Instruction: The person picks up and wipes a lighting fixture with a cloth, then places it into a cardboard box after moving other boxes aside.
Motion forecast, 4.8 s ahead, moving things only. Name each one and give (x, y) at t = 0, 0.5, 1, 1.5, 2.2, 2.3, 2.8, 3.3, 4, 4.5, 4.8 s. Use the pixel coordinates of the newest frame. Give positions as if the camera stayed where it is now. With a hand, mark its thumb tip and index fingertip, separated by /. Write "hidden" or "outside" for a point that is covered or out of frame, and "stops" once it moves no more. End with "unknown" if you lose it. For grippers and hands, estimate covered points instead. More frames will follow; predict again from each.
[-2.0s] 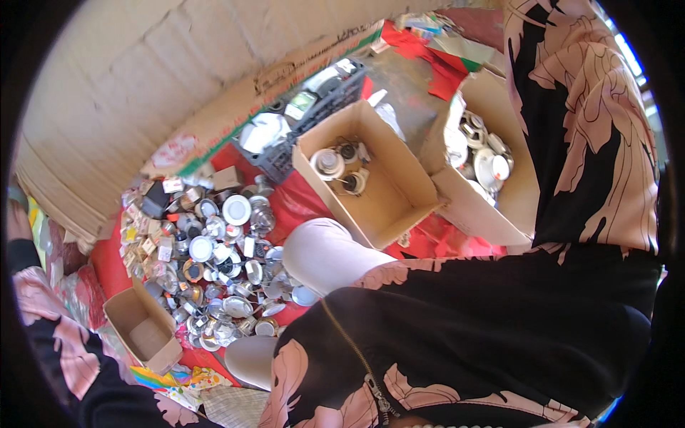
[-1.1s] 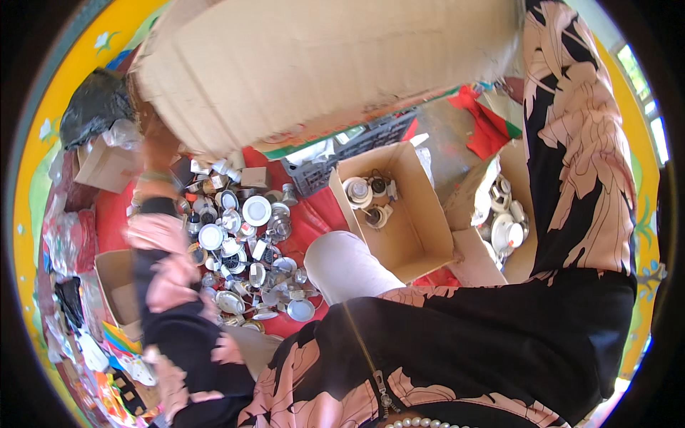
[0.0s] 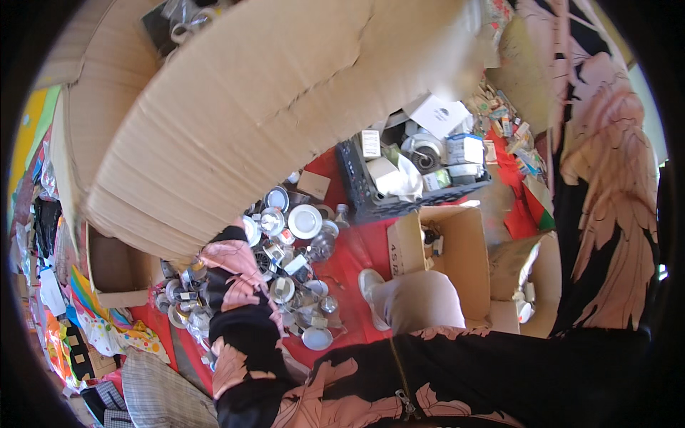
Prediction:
large cardboard box with green stripe: (246, 112) (260, 129) (269, 109) (285, 102) (280, 111) stops
gray cloth: hidden (374, 19) (333, 82) hidden hidden hidden hidden (345, 385) (337, 371) (343, 371) (318, 379)
left hand: (254, 192)/(261, 190) (257, 198)/(262, 197) (285, 173)/(285, 171) (304, 137)/(306, 138) (259, 257)/(255, 259) (226, 272)/(216, 274) outside outside outside outside outside
right hand: (429, 6)/(436, 3) (337, 1)/outside (272, 94)/(288, 82) (315, 59)/(319, 44) (298, 133)/(296, 121) (306, 238)/(298, 228) (330, 379)/(322, 377) (293, 372)/(288, 367) (298, 360)/(293, 356) (301, 361)/(296, 355) (304, 377)/(295, 370)

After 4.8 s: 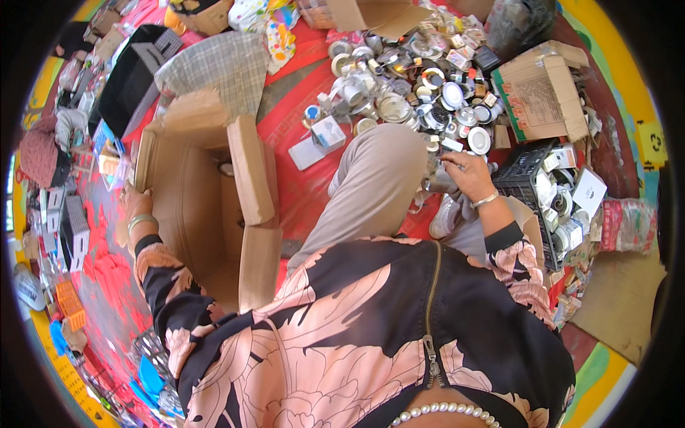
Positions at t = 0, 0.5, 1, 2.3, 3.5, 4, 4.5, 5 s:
plain open cardboard box with worn flaps: (205, 203) (177, 168) stops
small cardboard box with pink wood-pattern sides: (359, 13) (359, 13) (371, 0) (257, 57) (288, 55) stops
gray cloth: (445, 180) (460, 192) (478, 151) (475, 173) (503, 174) (501, 166) (513, 175) (521, 177)
left hand: (146, 190)/(128, 181) (347, 27)/(336, 36) (345, 2)/(335, 9) (232, 94)/(237, 97) (310, 137)/(315, 140) (373, 116)/(367, 114) (405, 122)/(406, 101) (434, 131)/(442, 112)
right hand: (447, 164)/(443, 157) (465, 168)/(458, 162) (494, 151)/(487, 147) (487, 151)/(480, 146) (541, 166)/(531, 151) (520, 162)/(512, 153) (526, 175)/(523, 164) (535, 181)/(525, 172)

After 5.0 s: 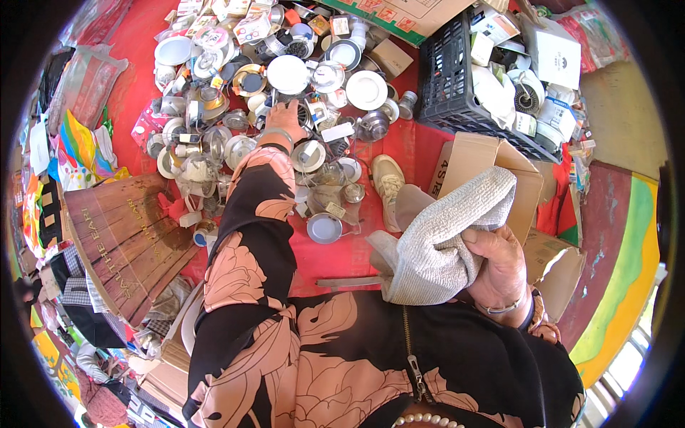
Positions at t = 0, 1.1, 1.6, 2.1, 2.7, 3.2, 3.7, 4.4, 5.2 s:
gray cloth: (441, 238) (425, 210) (98, 330) (118, 324) (153, 251) (412, 377) (257, 324) (272, 380) (336, 219)
white round downlight with black finned back: (288, 75) (158, 266) (160, 253) (205, 240) (195, 221) (186, 213) (211, 229) (203, 240) (158, 222)
left hand: (305, 133)/(295, 101) (115, 363)/(155, 261) (115, 319)/(123, 223) (139, 277)/(190, 212) (133, 269)/(169, 187) (118, 267)/(155, 201) (139, 286)/(175, 204) (143, 299)/(176, 216) (106, 280)/(147, 225)
right hand: (473, 234)/(449, 204) (513, 172)/(496, 130) (174, 361)/(114, 329) (194, 310)/(154, 335) (203, 268)/(177, 257) (487, 376)/(451, 358) (198, 284)/(166, 262) (184, 354)/(151, 352) (312, 184)/(293, 168)

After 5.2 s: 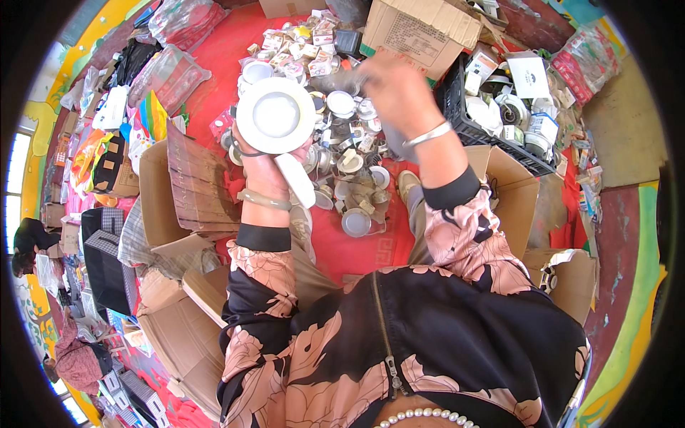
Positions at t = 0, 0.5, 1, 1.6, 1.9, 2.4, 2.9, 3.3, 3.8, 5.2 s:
gray cloth: (369, 107) (360, 129) (344, 70) (356, 117) (359, 136) (351, 132) (356, 140) (355, 116) (378, 132) (367, 117)
white round downlight with black finned back: (275, 114) (289, 115) (296, 107) (340, 129) (334, 102) (317, 108) (322, 106) (303, 104) (328, 123) (312, 114)
left hand: (242, 112)/(282, 100) (254, 104)/(285, 94) (327, 124)/(250, 91) (341, 154)/(334, 101) (319, 120)/(305, 90) (312, 117)/(306, 98) (323, 122)/(304, 98) (311, 123)/(294, 100) (334, 145)/(316, 115) (321, 140)/(299, 106)
right hand: (362, 88)/(356, 82) (360, 71)/(358, 65) (365, 66)/(345, 60) (343, 95)/(340, 100) (360, 75)/(353, 74) (351, 91)/(336, 80) (352, 84)/(343, 75) (367, 72)/(359, 66) (348, 98)/(344, 88) (358, 79)/(350, 71)

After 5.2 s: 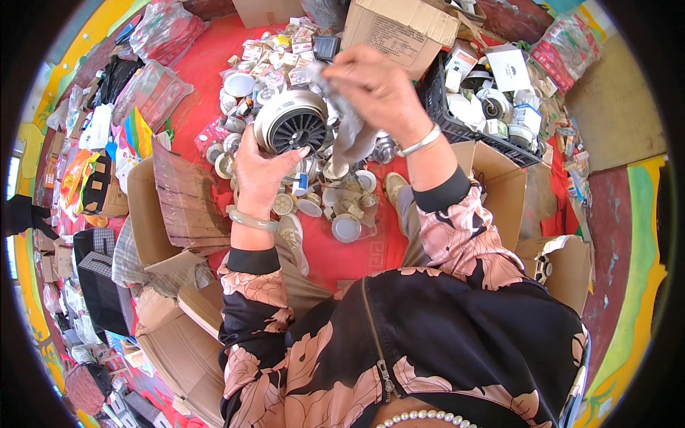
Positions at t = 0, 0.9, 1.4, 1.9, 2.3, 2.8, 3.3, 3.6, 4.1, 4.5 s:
gray cloth: (348, 123) (353, 122) (342, 172) (362, 123) (359, 118) (365, 150) (371, 180) (369, 146) (334, 155) (344, 153)
white round downlight with black finned back: (293, 124) (266, 118) (270, 118) (264, 136) (291, 186) (310, 142) (331, 169) (326, 115) (288, 114) (290, 117)
left hand: (304, 149)/(280, 117) (255, 138)/(255, 117) (273, 139)/(268, 117) (261, 167)/(251, 124) (290, 206)/(270, 156) (314, 168)/(294, 134) (327, 189)/(315, 152) (271, 141)/(265, 132) (286, 135)/(282, 115) (291, 143)/(275, 117)
right hand: (337, 86)/(328, 78) (363, 70)/(355, 62) (309, 112)/(297, 98) (381, 82)/(368, 76) (365, 63)/(356, 53) (330, 115)/(330, 110) (321, 148)/(316, 138) (349, 91)/(346, 76) (324, 102)/(322, 90) (327, 100)/(328, 90)

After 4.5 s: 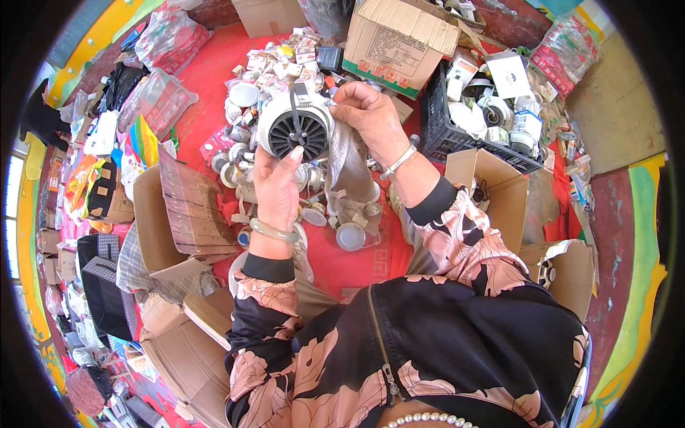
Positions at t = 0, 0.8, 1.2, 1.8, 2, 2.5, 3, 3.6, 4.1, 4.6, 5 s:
gray cloth: (349, 163) (366, 140) (337, 179) (354, 180) (373, 163) (354, 195) (357, 190) (390, 127) (355, 142) (352, 147) (365, 133)
white round downlight with black finned back: (296, 127) (257, 130) (290, 131) (295, 140) (277, 133) (300, 155) (309, 148) (296, 142) (285, 140) (279, 136) (305, 149)
left hand: (298, 153)/(283, 127) (242, 150)/(245, 125) (283, 152)/(279, 125) (282, 157)/(279, 131) (279, 148)/(268, 126) (319, 169)/(309, 146) (313, 166)/(298, 142) (301, 165)/(284, 128) (272, 165)/(267, 133) (274, 161)/(265, 129) (294, 171)/(283, 131)
right hand: (332, 111)/(334, 101) (355, 91)/(356, 87) (326, 120)/(330, 111) (331, 131)/(327, 118) (355, 123)/(352, 115) (310, 154)/(305, 149) (336, 131)/(333, 131) (418, 63)/(406, 51) (339, 102)/(332, 95) (338, 109)/(331, 95) (369, 75)/(369, 75)

